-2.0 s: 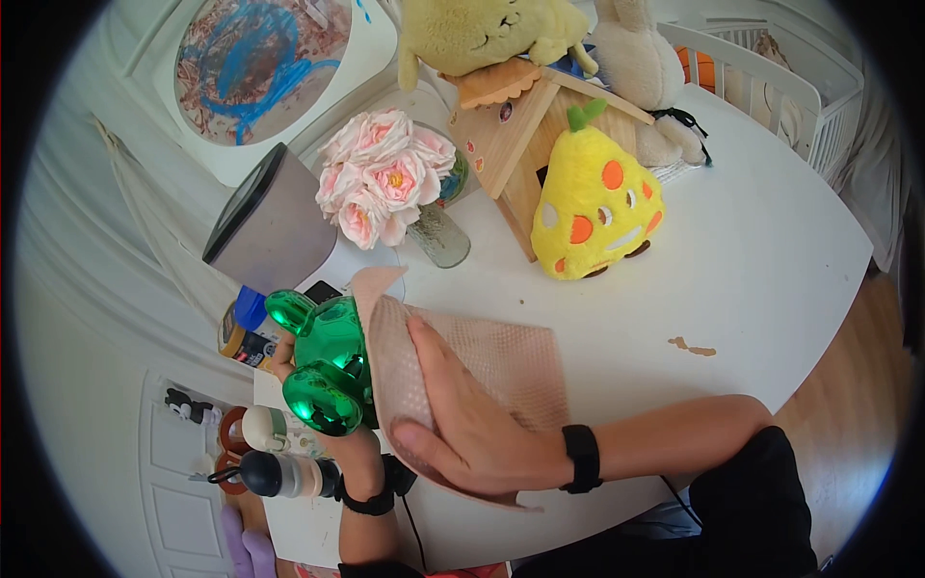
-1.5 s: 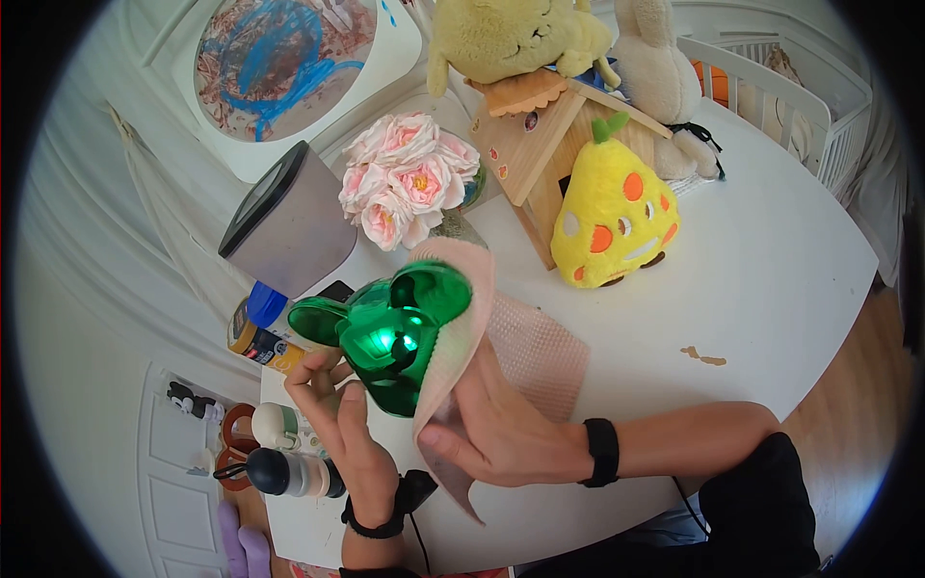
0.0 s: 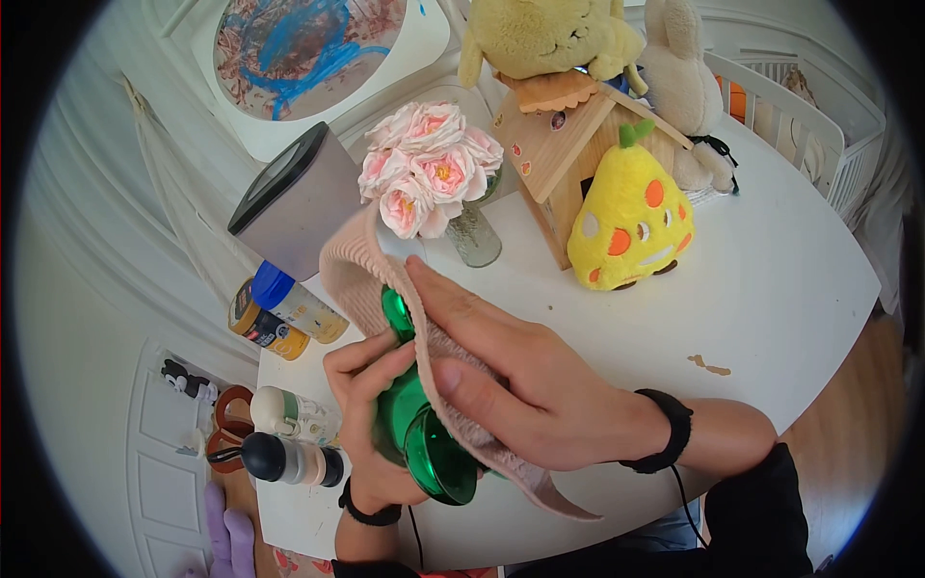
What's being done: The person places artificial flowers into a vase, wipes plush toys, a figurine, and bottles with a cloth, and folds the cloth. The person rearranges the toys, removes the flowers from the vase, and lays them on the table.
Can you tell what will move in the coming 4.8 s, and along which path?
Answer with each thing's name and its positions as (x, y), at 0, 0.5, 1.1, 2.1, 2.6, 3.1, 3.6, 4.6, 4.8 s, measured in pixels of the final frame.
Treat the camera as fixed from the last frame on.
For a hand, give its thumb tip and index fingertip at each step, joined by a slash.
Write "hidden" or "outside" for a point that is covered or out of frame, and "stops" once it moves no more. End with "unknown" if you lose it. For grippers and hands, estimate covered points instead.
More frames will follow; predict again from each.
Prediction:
shiny green bear figurine: (416, 416) (382, 385) hidden (379, 393) (401, 436) (425, 477) (426, 488) (415, 377) (427, 381)
pink textured cloth: (434, 354) (413, 341) (429, 376) (421, 331) (443, 379) (410, 374) (431, 390) (460, 347) (473, 338)
left hand: (481, 439)/(403, 350) (466, 401)/(374, 324) (457, 462)/(374, 386) (438, 414)/(339, 329) (404, 418)/(342, 348) (391, 383)/(341, 327) (373, 379)/(336, 333) (438, 421)/(346, 340) (470, 437)/(367, 348)
right hand: (448, 378)/(424, 271) (431, 426)/(406, 334) (413, 544)/(355, 344) (440, 385)/(429, 294) (430, 463)/(405, 324) (451, 434)/(425, 321) (440, 429)/(423, 308) (458, 420)/(454, 308) (480, 406)/(468, 309)

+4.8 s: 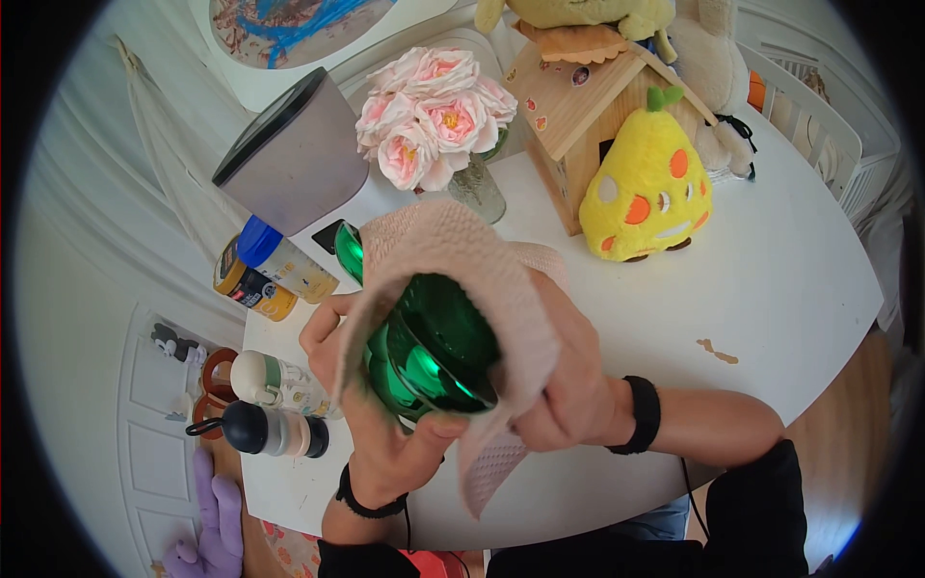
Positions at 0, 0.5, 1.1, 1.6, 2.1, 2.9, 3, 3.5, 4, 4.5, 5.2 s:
shiny green bear figurine: (426, 351) (413, 332) (436, 309) (413, 293) (441, 347) (426, 421) (440, 404) (450, 339) (421, 489) (441, 352) (386, 403)
pink textured cloth: (484, 303) (511, 322) (532, 314) (513, 276) (501, 265) (477, 327) (492, 338) (556, 329) (454, 318) (537, 331) (406, 324)
left hand: (474, 420)/(357, 311) (383, 343)/(362, 257) (374, 330)/(358, 288) (431, 378)/(377, 276) (490, 412)/(330, 263) (513, 423)/(393, 301) (529, 445)/(403, 315) (474, 427)/(374, 258) (496, 431)/(360, 286) (441, 394)/(340, 289) (377, 341)/(315, 301)
right hand: (488, 384)/(482, 267) (501, 282)/(458, 304) (511, 246)/(467, 262) (482, 357)/(478, 271) (535, 270)/(467, 268) (465, 359)/(477, 215) (484, 322)/(463, 234) (478, 314)/(453, 257) (456, 408)/(450, 213) (533, 245)/(473, 298) (459, 422)/(415, 285)

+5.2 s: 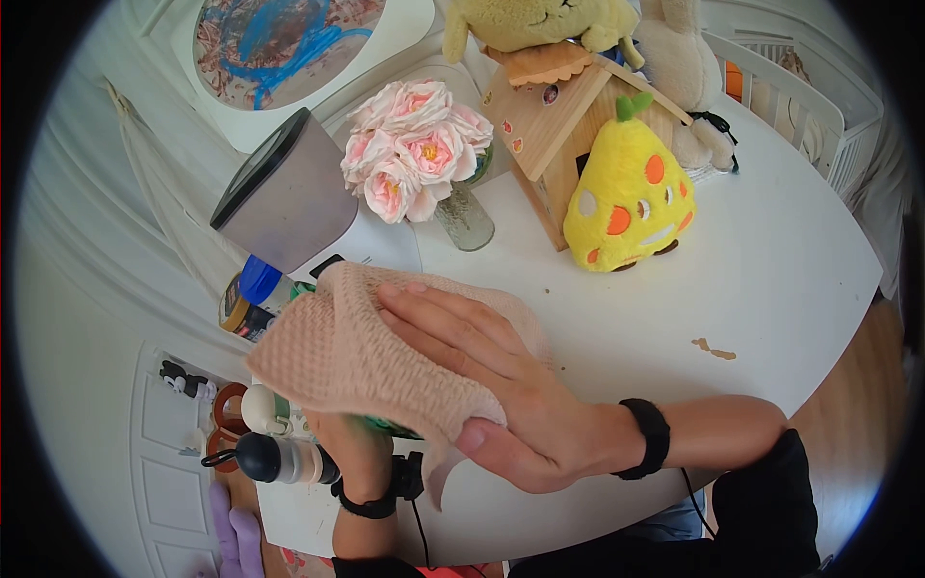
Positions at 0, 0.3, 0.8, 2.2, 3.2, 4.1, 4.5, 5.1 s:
shiny green bear figurine: (387, 426) (437, 476) (420, 389) (379, 403) (396, 335) (321, 341) (312, 342) (303, 343)
pink textured cloth: (390, 354) (411, 366) (495, 342) (596, 437) (521, 380) (460, 370) (529, 383) (469, 379)
left hand: (375, 369)/(315, 335) (416, 424)/(344, 346) (480, 422)/(325, 315) (252, 431)/(289, 340) (380, 364)/(373, 302) (371, 373)/(326, 322) (370, 383)/(317, 334) (353, 377)/(304, 332)
right hand: (445, 439)/(396, 318) (443, 428)/(383, 299) (474, 263)/(436, 323) (496, 439)/(434, 395) (465, 358)/(450, 326) (462, 411)/(448, 320) (493, 413)/(471, 348) (454, 413)/(441, 357)

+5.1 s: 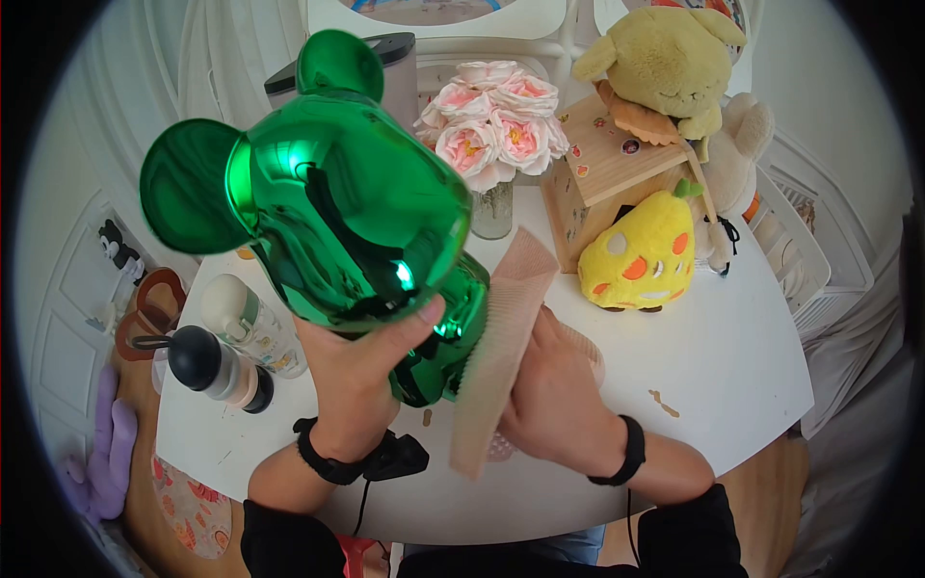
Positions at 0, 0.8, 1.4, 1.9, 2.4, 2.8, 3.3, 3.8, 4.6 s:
shiny green bear figurine: (369, 246) (347, 238) (396, 256) (455, 258) (422, 244) (430, 310) (314, 243) (377, 322) (353, 317)
pink textured cloth: (506, 347) (476, 358) (535, 369) (567, 402) (551, 309) (564, 380) (486, 303) (543, 385) (563, 376)
left hand: (419, 303)/(366, 236) (412, 298)/(342, 225) (435, 344)/(409, 250) (480, 356)/(458, 270) (483, 356)/(467, 272) (494, 440)/(475, 348) (387, 336)/(450, 290) (377, 419)/(419, 247) (339, 405)/(420, 229)
right hand: (478, 375)/(484, 317) (447, 410)/(466, 348) (512, 350)/(490, 288) (550, 332)/(500, 316) (502, 373)/(486, 309) (550, 302)/(502, 308) (451, 428)/(457, 336) (507, 319)/(457, 315) (567, 359)/(545, 295)

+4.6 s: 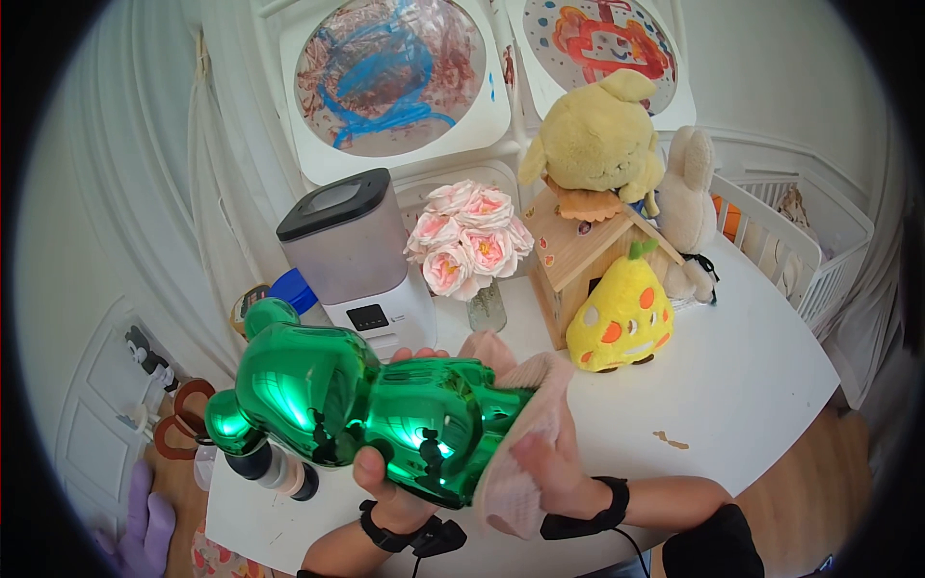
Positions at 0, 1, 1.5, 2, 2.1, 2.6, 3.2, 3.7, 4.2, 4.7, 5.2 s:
shiny green bear figurine: (369, 409) (456, 398) (536, 410) (531, 431) (518, 419) (366, 342) (380, 336) stops
pink textured cloth: (523, 433) (543, 372) (476, 356) (496, 362) (529, 338) (537, 502) (523, 504) (528, 514) (533, 502) (479, 434) (582, 336)
clear bottle with cream and mint lid: (296, 428) (296, 428) (296, 428) (296, 428) (296, 428) (296, 428) (296, 428) (296, 428) (296, 428) (296, 428) (406, 431)
left hand: (362, 455)/(408, 348) (522, 486)/(522, 425) (544, 490)/(553, 435) (535, 471)/(515, 382) (522, 457)/(494, 376) (404, 350)/(373, 331) (411, 338)/(384, 326) (412, 340)/(383, 324) (401, 388)/(336, 354) (303, 442)/(255, 393) (421, 450)/(375, 382)
right hand: (518, 420)/(504, 378) (515, 476)/(488, 395) (571, 321)/(536, 333) (540, 333)/(525, 358) (533, 339)/(518, 363) (496, 499)/(509, 482) (482, 504)/(482, 485) (483, 515)/(485, 495) (505, 475)/(503, 463) (530, 342)/(499, 353) (706, 332)/(604, 309)

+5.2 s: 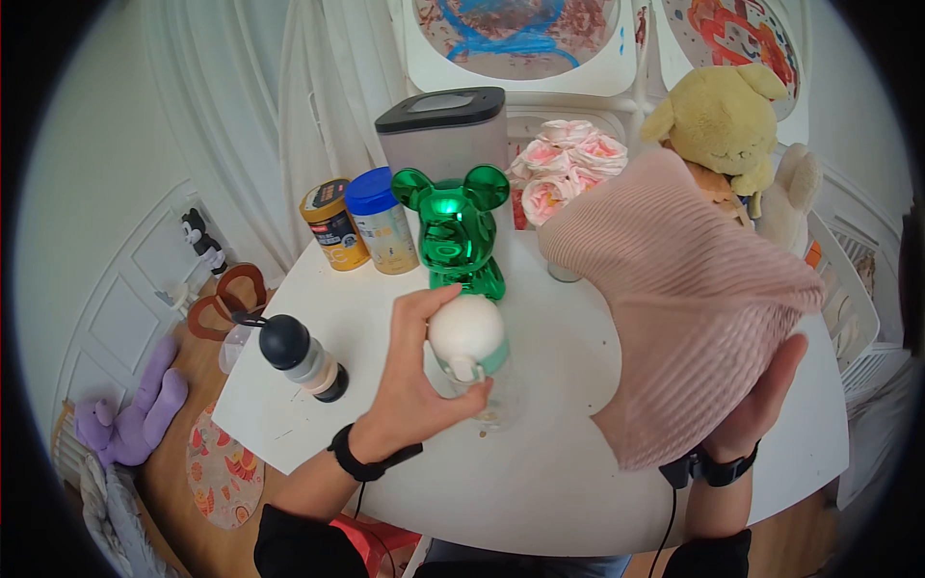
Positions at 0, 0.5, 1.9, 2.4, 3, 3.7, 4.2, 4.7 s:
pink textured cloth: (687, 303) (542, 369) (542, 365) (552, 369) (533, 376) (550, 419) (539, 409) (539, 417)
left hand: (478, 379)/(454, 292) (547, 397)/(532, 332) (535, 417)/(552, 381) (549, 413)/(567, 388) (535, 452)/(545, 410) (549, 416)/(564, 374) unknown
right hand: (797, 342)/(715, 283) (531, 384)/(538, 346) (552, 399)/(544, 346) (554, 404)/(544, 348) (544, 403)/(531, 372) (567, 378)/(546, 368) (536, 440)/(530, 401) (544, 434)/(537, 360)

